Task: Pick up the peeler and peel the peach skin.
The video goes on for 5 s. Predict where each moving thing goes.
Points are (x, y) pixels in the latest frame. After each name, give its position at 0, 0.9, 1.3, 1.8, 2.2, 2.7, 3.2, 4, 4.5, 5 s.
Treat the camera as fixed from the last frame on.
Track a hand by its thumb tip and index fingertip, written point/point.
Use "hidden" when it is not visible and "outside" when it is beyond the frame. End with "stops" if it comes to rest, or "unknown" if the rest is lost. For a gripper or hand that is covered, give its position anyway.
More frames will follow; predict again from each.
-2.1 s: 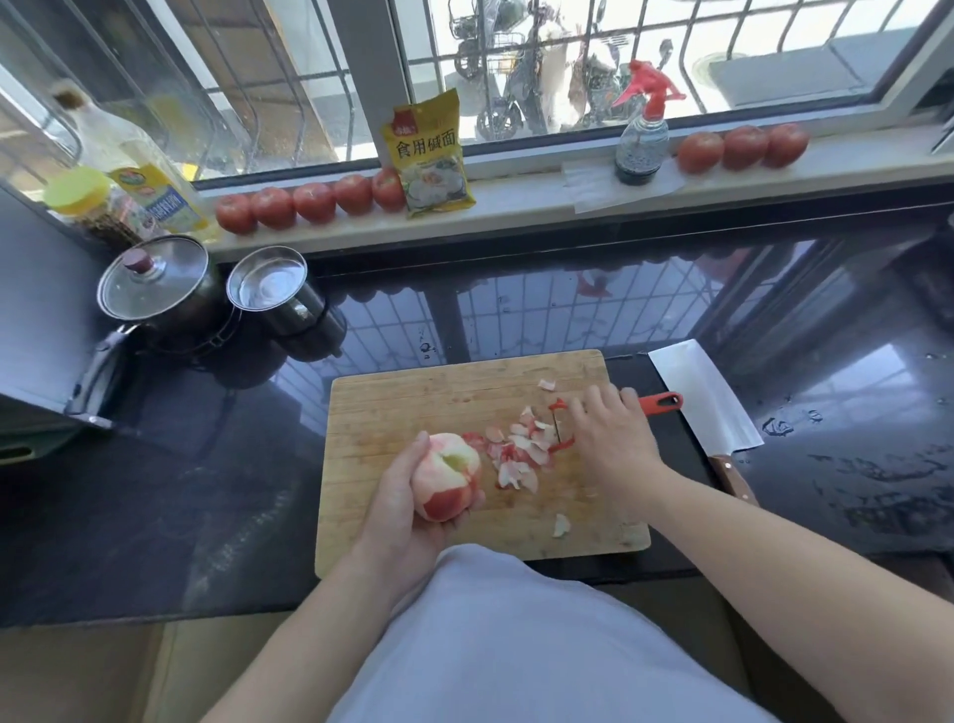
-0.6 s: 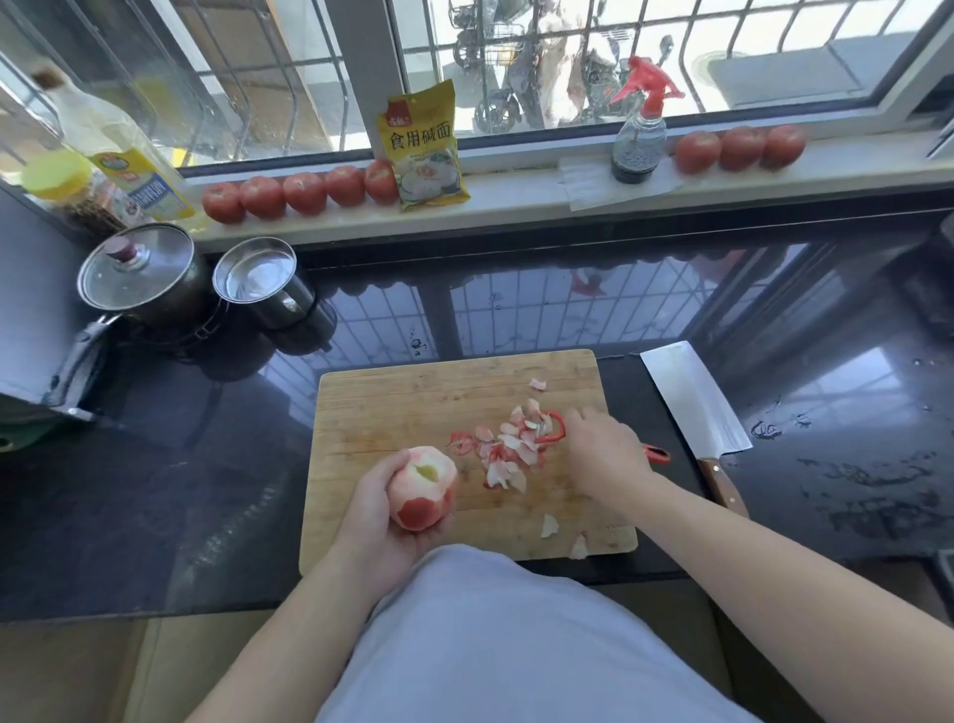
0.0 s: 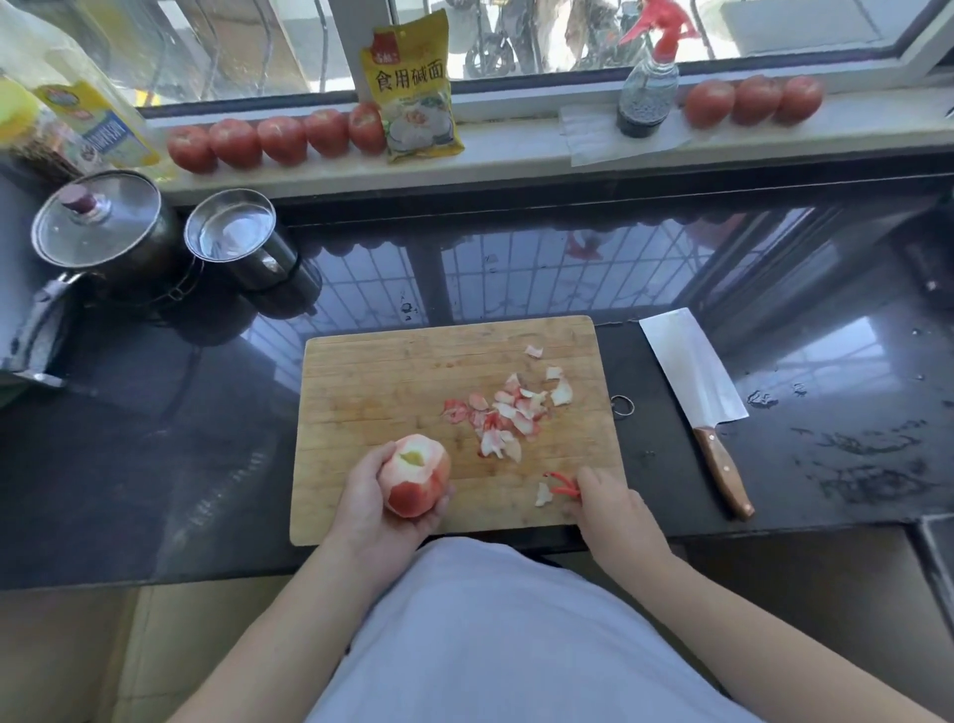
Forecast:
peach: (414, 476) (416, 451) (424, 456) (435, 466) (420, 461) (423, 455) (429, 462) (425, 463) (422, 459) (433, 459)
red peeler: (581, 490) (556, 408) (494, 441) (584, 401) (556, 400) (501, 431) (581, 411) (514, 422) (503, 435) (505, 431)
left hand: (406, 446)/(427, 454) (409, 424)/(434, 430) (414, 415)/(451, 440) (430, 437)/(448, 452) (421, 429)/(435, 442) (426, 427)/(438, 427) (433, 440)/(438, 437) (427, 429)/(443, 436) (422, 426)/(442, 432) (429, 429)/(453, 435)
right hand: (577, 501)/(582, 501) (541, 408)/(539, 405) (484, 434)/(476, 444) (566, 423)/(558, 411) (545, 411)/(536, 398) (495, 435)/(486, 432) (553, 425)/(548, 411) (500, 419)/(491, 423) (486, 420)/(483, 436) (498, 410)/(494, 421)

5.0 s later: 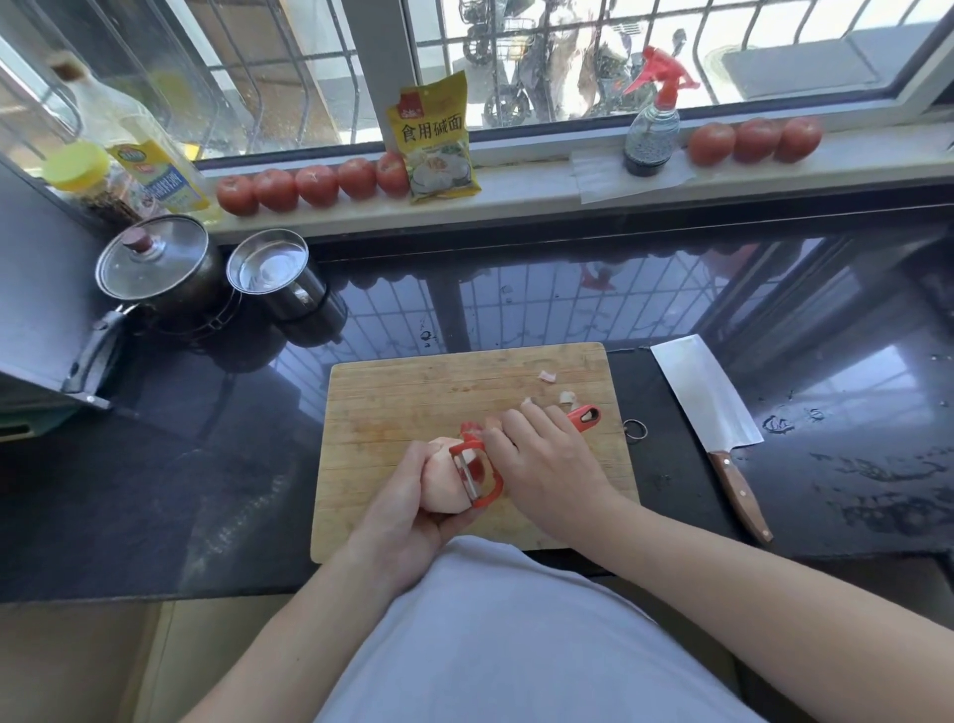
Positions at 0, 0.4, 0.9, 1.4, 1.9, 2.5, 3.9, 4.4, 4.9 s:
peach: (449, 476) (440, 479) (449, 481) (447, 480) (448, 474) (441, 470) (463, 452) stops
red peeler: (517, 449) (604, 424) (516, 444) (605, 409) (522, 434) (572, 408) (601, 409) (600, 390) (548, 413)
left hand: (445, 447)/(468, 452) (437, 451)/(453, 453) (452, 450)/(478, 453) (448, 455)/(465, 463) (451, 446)/(481, 455) (438, 446)/(474, 462) (458, 431)/(498, 441) (447, 399)/(513, 439) (468, 408)/(507, 449)
right hand: (511, 428)/(507, 439) (584, 435)/(571, 414) (512, 442)/(497, 442) (586, 434)/(562, 400) (515, 437)/(508, 442) (558, 427)/(542, 409) (583, 430)/(577, 417) (583, 406)/(567, 382) (543, 402)/(535, 417)

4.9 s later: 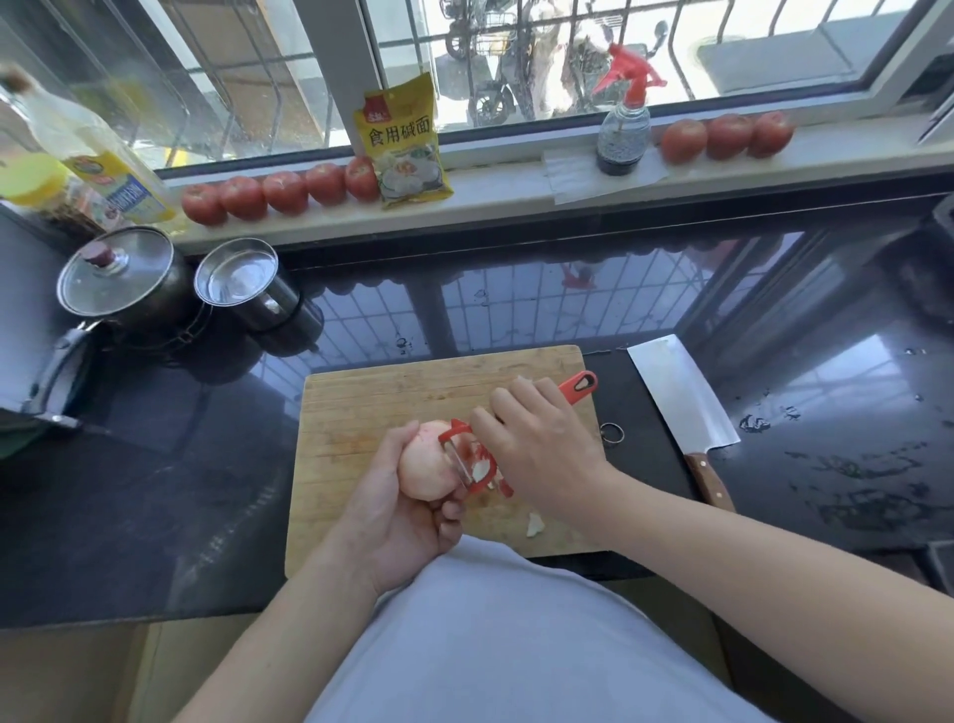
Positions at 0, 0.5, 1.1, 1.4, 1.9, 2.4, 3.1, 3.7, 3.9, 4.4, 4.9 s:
peach: (429, 461) (440, 461) (434, 457) (433, 459) (439, 460) (457, 475) (456, 471) (435, 480) (435, 480) (415, 482) (424, 484)
red peeler: (514, 425) (591, 411) (518, 419) (518, 415) (594, 408) (530, 417) (592, 409) (502, 430) (504, 432) (581, 415) (516, 453)
left hand: (432, 423)/(473, 463) (434, 437)/(483, 459) (424, 421)/(472, 466) (428, 427)/(473, 468) (424, 444)/(484, 456) (467, 457)/(470, 426) (456, 462)/(476, 459) (432, 458)/(468, 479) (425, 463)/(465, 476) (406, 472)/(456, 481) (415, 469)/(463, 485)
right hand: (508, 415)/(501, 430) (569, 430)/(556, 403) (510, 412)/(500, 427) (511, 405)/(504, 419) (572, 426)/(559, 400) (524, 416)/(508, 427) (574, 426)/(559, 382) (492, 440)/(466, 417) (496, 439)/(466, 406) (563, 433)/(543, 389) (516, 414)/(519, 467)

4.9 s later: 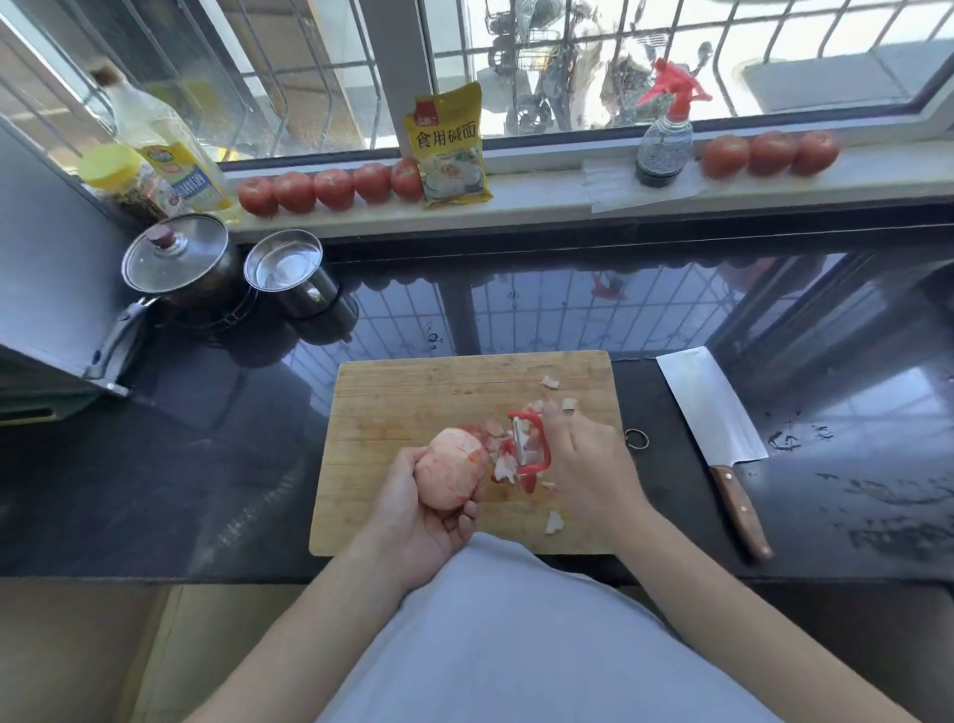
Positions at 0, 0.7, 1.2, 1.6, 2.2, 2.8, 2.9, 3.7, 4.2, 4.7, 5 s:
peach: (450, 470) (451, 468) (450, 454) (461, 450) (469, 451) (467, 462) (466, 464) (451, 459) (461, 467) stops
red peeler: (543, 444) (541, 430) (588, 412) (568, 427) (615, 439) (549, 425) (546, 427) (573, 428) (556, 431) (630, 420) (565, 415)
left hand: (443, 453)/(488, 474) (448, 454)/(483, 473) (440, 442)/(485, 459) (450, 449)/(463, 440) (452, 448)/(471, 438) (458, 455)/(468, 447) (457, 456)/(471, 451) (443, 452)/(448, 431) (456, 457)/(467, 437) (448, 484)/(458, 441) (462, 473)/(463, 434)
right hand: (545, 407)/(545, 458) (503, 410)/(526, 441) (567, 392)/(564, 425) (534, 401)/(549, 436) (590, 445)/(584, 450) (511, 402)/(536, 438) (508, 402)/(535, 437) (541, 404)/(556, 439) (522, 408)/(540, 437) (596, 429)/(596, 427) (531, 403)/(554, 434)

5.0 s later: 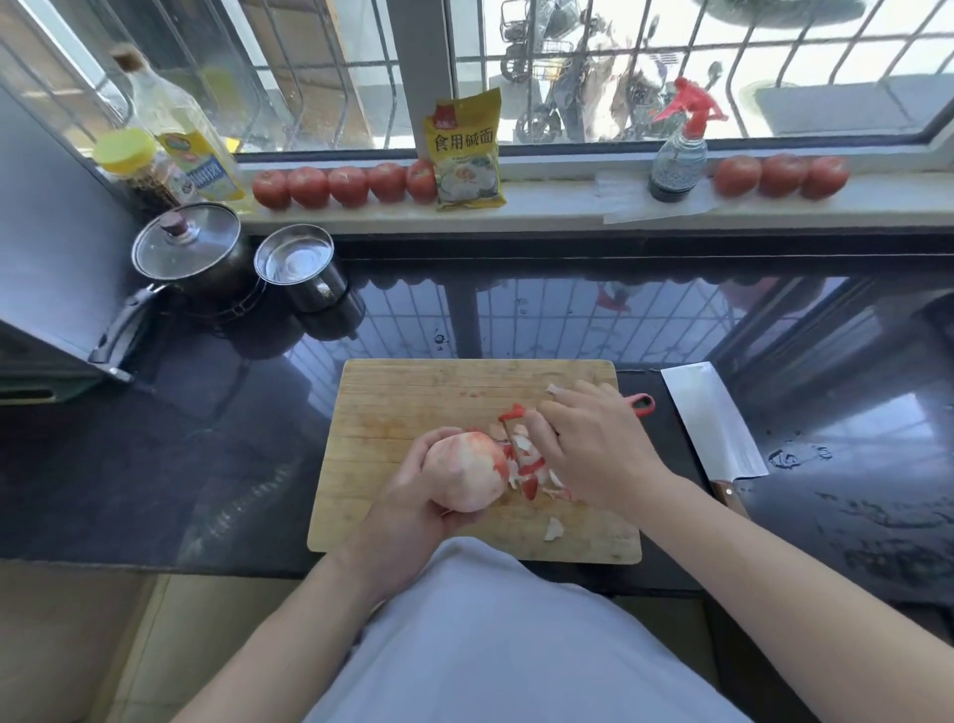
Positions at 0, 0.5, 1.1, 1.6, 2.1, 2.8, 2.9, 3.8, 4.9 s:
peach: (465, 471) (466, 486) (467, 485) (470, 487) (458, 465) (478, 428) (474, 437) (471, 443) (449, 448)
red peeler: (574, 423) (548, 427) (583, 406) (584, 417) (604, 407) (538, 408) (523, 417) (622, 433) (561, 405)
left hand: (470, 476)/(471, 437) (501, 522)/(481, 456) (494, 520)/(475, 450) (492, 524)/(474, 450) (485, 509)/(455, 428) (498, 467)/(477, 388) (494, 470)/(482, 402) (497, 479)/(465, 408) (477, 469)/(456, 412)
right hand: (540, 409)/(562, 441) (509, 428)/(544, 445) (538, 402)/(565, 429) (541, 423)/(559, 437) (556, 390)/(583, 426) (528, 380)/(536, 432) (520, 383)/(538, 442) (579, 419)/(573, 401) (513, 398)/(539, 425)

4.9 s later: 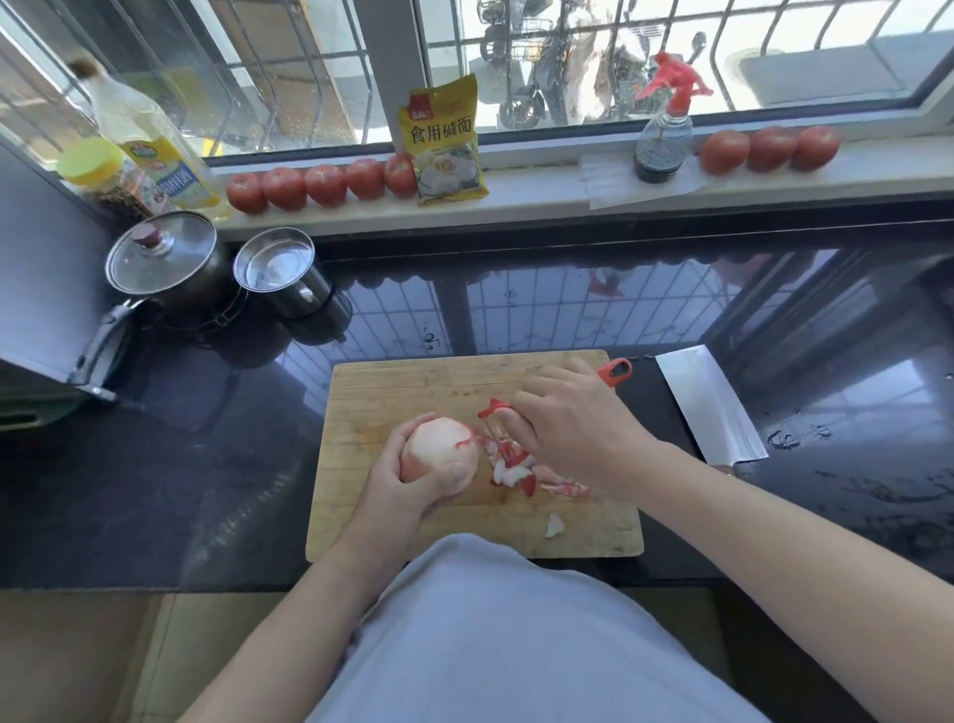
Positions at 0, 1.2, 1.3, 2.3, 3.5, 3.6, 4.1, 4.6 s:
peach: (441, 455) (434, 465) (435, 470) (435, 476) (434, 477) (433, 477) (388, 481) (382, 481)
red peeler: (555, 402) (548, 418) (523, 421) (528, 420) (503, 434) (507, 435) (592, 389) (595, 419)
left hand: (471, 475)/(447, 416) (422, 441)/(456, 432) (424, 430)/(461, 439) (425, 431)/(461, 450) (423, 421)/(461, 446) (422, 421)/(460, 449) (386, 443)/(407, 456) (408, 470)/(384, 453)
right hand: (504, 399)/(534, 423) (502, 405)/(532, 433) (477, 412)/(509, 436) (479, 405)/(512, 435) (460, 442)/(481, 458) (463, 433)/(486, 453) (598, 373)/(584, 415) (580, 432)/(587, 448)

